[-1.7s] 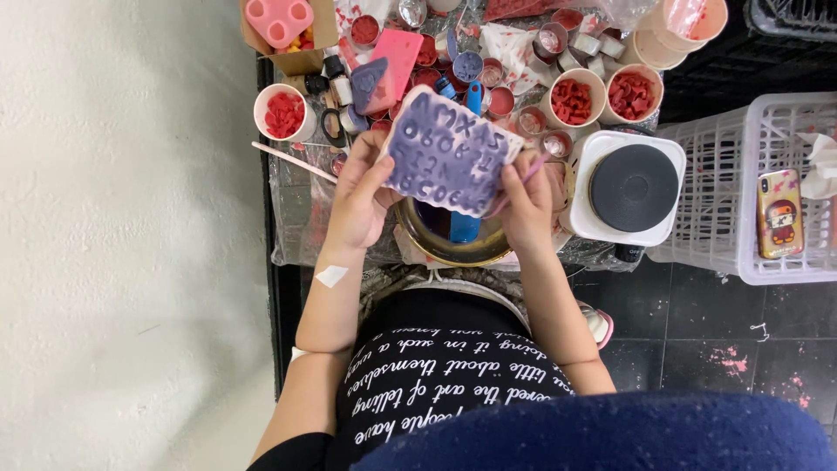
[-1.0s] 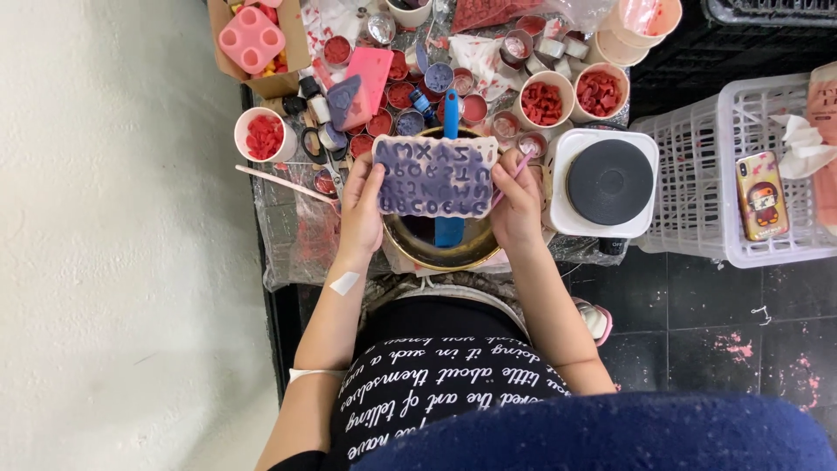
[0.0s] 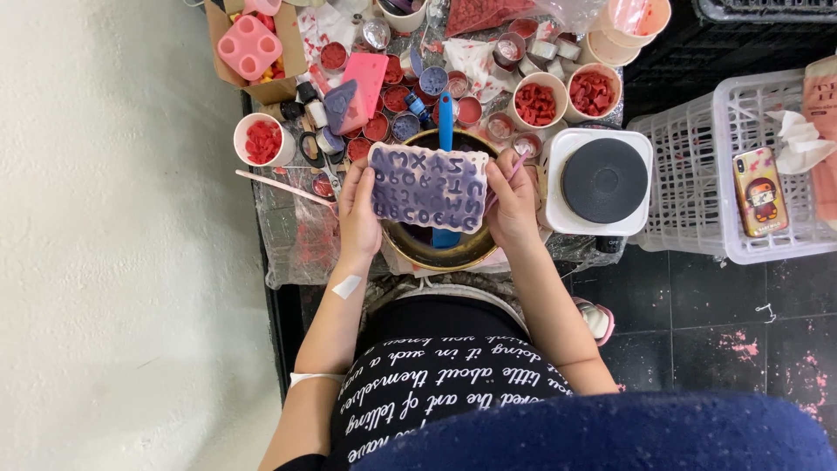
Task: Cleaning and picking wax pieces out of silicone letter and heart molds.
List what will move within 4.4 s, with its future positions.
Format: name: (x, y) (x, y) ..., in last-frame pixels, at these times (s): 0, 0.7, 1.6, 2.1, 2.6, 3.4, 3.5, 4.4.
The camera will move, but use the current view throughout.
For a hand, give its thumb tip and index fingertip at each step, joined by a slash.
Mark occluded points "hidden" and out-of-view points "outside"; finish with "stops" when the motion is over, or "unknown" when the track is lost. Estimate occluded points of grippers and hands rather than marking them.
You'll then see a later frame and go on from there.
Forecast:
pale pink silicone letter mold: (428, 187) (428, 189) (449, 233) (402, 219) (403, 216) (404, 214) (403, 216) (397, 218)
purple wax sheet: (426, 188) (428, 191) (449, 234) (403, 221) (406, 219) (406, 217) (405, 218) (399, 221)
small pink-purple stick tool: (510, 177) (509, 177) (476, 151) (470, 189) (428, 189) (435, 191) (433, 188) (484, 192)
left hand: (368, 172)/(378, 158) (393, 178)/(376, 151) (455, 236)/(444, 182) (404, 210)/(381, 177) (403, 205)/(382, 175) (403, 203)/(381, 175) (404, 203)/(381, 175) (372, 198)/(368, 182)
right hand: (491, 165)/(506, 177) (493, 174)/(506, 176) (460, 164)/(460, 168) (448, 186)/(454, 177) (436, 201)/(433, 196) (447, 194)/(443, 189) (444, 199)/(438, 191) (487, 176)/(464, 186)

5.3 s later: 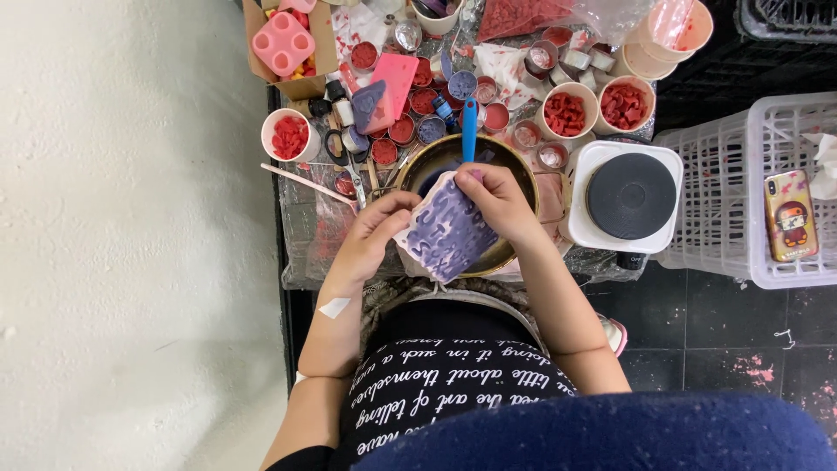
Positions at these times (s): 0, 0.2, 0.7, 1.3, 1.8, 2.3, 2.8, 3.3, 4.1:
pale pink silicone letter mold: (449, 228) (452, 230) (457, 237) (454, 227) (453, 229) (442, 222) (407, 184) (380, 198) (369, 204)
purple wax sheet: (450, 229) (453, 230) (459, 237) (457, 228) (455, 230) (445, 223) (420, 191) (390, 189) (379, 188)
small pink-purple stick tool: (476, 175) (472, 173) (467, 178) (472, 173) (472, 179) (469, 185) (441, 221) (430, 215) (410, 208)
left hand: (406, 214)/(421, 206) (409, 213)/(424, 207) (426, 227)/(435, 214) (425, 220)/(433, 210) (429, 222)/(440, 214) (424, 223)/(429, 216) (404, 208)/(406, 191) (393, 222)/(389, 201) (354, 222)/(366, 204)
right hand: (460, 177)/(457, 194) (454, 176)/(448, 188) (451, 181)/(443, 192) (456, 177)/(451, 181) (458, 181)/(452, 179) (455, 185)/(452, 178) (408, 227)/(422, 176) (408, 204)/(393, 184) (390, 205)/(387, 195)

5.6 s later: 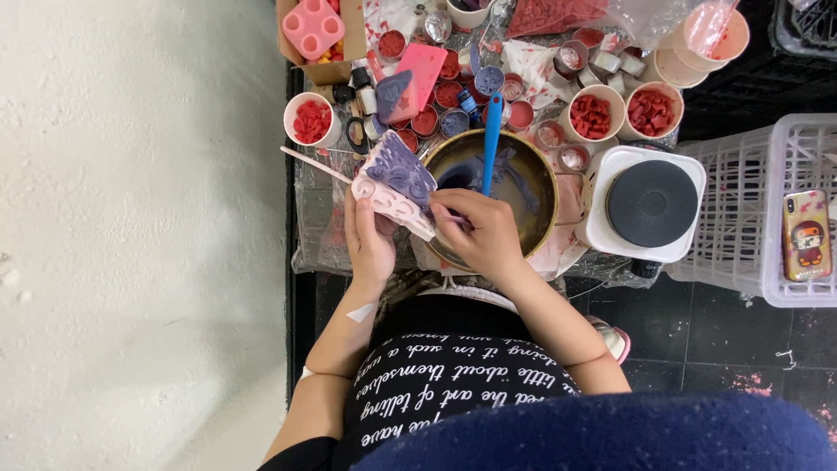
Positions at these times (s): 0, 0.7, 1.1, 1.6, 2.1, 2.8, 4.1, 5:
purple wax sheet: (405, 170) (409, 172) (410, 177) (420, 186) (420, 173) (425, 177) (440, 190) (429, 186)
small pink-purple stick tool: (456, 218) (459, 199) (453, 198) (451, 203) (471, 197) (476, 184) (459, 197) (456, 197)
left hand: (360, 198)/(371, 175) (364, 200)/(373, 175) (369, 199)/(376, 175) (379, 197)/(390, 189) (389, 202)/(388, 188) (381, 201)/(383, 188) (377, 198)/(391, 189) (360, 202)/(369, 188)
right hand: (436, 210)/(434, 201) (422, 215)/(430, 188) (416, 219)/(427, 195) (414, 208)/(421, 185) (434, 200)/(442, 194) (442, 194)/(455, 165) (415, 207)/(439, 179) (417, 213)/(433, 188)

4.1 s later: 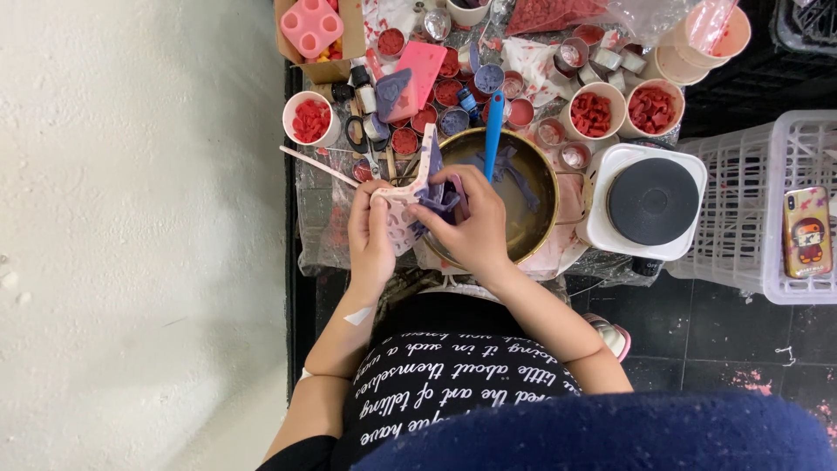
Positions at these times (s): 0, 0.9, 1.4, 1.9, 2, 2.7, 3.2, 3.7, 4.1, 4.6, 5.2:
pale pink silicone letter mold: (407, 194) (396, 192) (390, 189) (392, 189) (392, 189) (396, 186) (398, 187) (390, 181) (398, 166) (342, 176) (371, 174)
purple wax sheet: (439, 190) (429, 186) (424, 192) (427, 190) (427, 190) (434, 190) (437, 194) (425, 187) (438, 166) (375, 169) (401, 170)
small pink-purple stick tool: (459, 196) (456, 196) (453, 196) (451, 196) (451, 197) (462, 194) (465, 199) (456, 204) (469, 194) (422, 201) (448, 202)
left hand: (377, 198)/(391, 189) (360, 202)/(369, 187) (354, 196)/(366, 186) (371, 192)/(368, 184) (373, 192)/(370, 184) (371, 191)/(371, 185) (408, 203)/(397, 179) (406, 232)/(396, 194) (413, 212)/(390, 165) (373, 213)/(351, 181) (392, 217)/(376, 185)
right hand: (414, 207)/(439, 178) (416, 212)/(433, 188) (416, 208)/(432, 195) (411, 222)/(430, 188) (415, 221)/(433, 190) (425, 215)/(433, 189) (430, 210)/(445, 200) (423, 238)/(440, 187) (439, 207)/(460, 157) (388, 226)/(398, 191) (421, 205)/(420, 208)

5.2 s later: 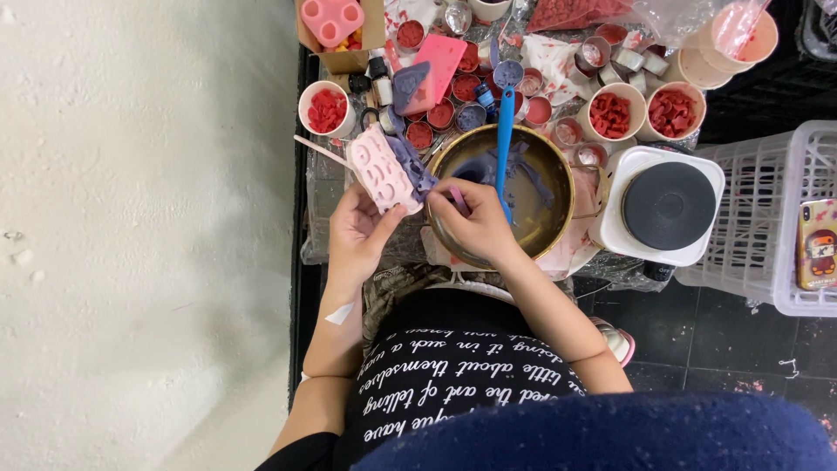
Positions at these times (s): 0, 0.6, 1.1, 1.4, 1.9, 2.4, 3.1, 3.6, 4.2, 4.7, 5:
pale pink silicone letter mold: (382, 167) (383, 172) (392, 175) (383, 181) (385, 183) (383, 188) (373, 207) (383, 209) (381, 211) (376, 208) (370, 208)
purple wax sheet: (412, 165) (414, 166) (422, 167) (417, 170) (425, 175) (423, 171) (418, 175) (433, 186) (432, 183) (428, 180) (411, 196)
left hand: (401, 211)/(386, 179) (403, 213)/(388, 183) (406, 217)/(393, 193) (402, 222)/(383, 183) (392, 211)/(394, 193) (382, 217)/(377, 181) (364, 215)/(370, 183) (364, 217)/(381, 186) (357, 214)/(377, 184) (352, 212)/(372, 180) (348, 219)/(367, 183)
right hand: (431, 200)/(429, 203) (437, 190)/(438, 185) (431, 196)/(430, 188) (419, 198)/(418, 188) (426, 196)/(436, 201) (422, 200)/(424, 172) (409, 208)/(416, 175) (417, 203)/(425, 177) (423, 195)/(423, 192) (421, 197)/(433, 162) (415, 202)/(423, 170)

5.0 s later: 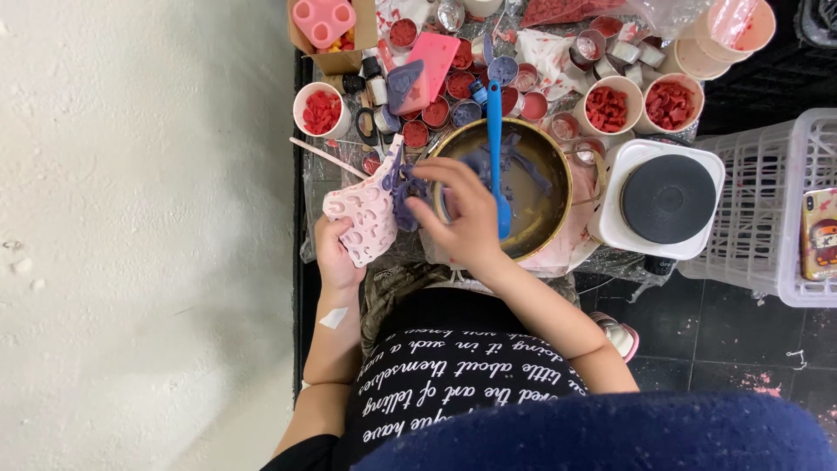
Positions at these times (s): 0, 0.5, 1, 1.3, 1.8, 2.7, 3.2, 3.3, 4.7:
pale pink silicone letter mold: (368, 209) (380, 219) (375, 216) (387, 226) (384, 227) (380, 223) (382, 225) (381, 223) (388, 227)
purple wax sheet: (408, 196) (417, 216) (416, 212) (416, 203) (415, 208) (413, 209) stops
small pink-purple stick tool: (449, 204) (447, 197) (442, 194) (441, 198) (435, 203) (436, 207) (435, 206) (429, 207) (424, 210)
left hand: (345, 220)/(364, 185) (358, 229)/(384, 197) (351, 228)/(376, 194) (356, 239)/(381, 199) (385, 218)/(385, 199) (377, 219)/(383, 201) (381, 219)/(378, 198) (384, 219)/(376, 198) (380, 215)/(378, 206)
right hand: (410, 203)/(418, 170) (414, 200)/(405, 186) (424, 192)/(422, 188) (405, 213)/(412, 182) (397, 219)/(403, 189) (401, 215)/(406, 197) (406, 206)/(406, 196) (400, 208)/(399, 197) (400, 199)/(401, 192)

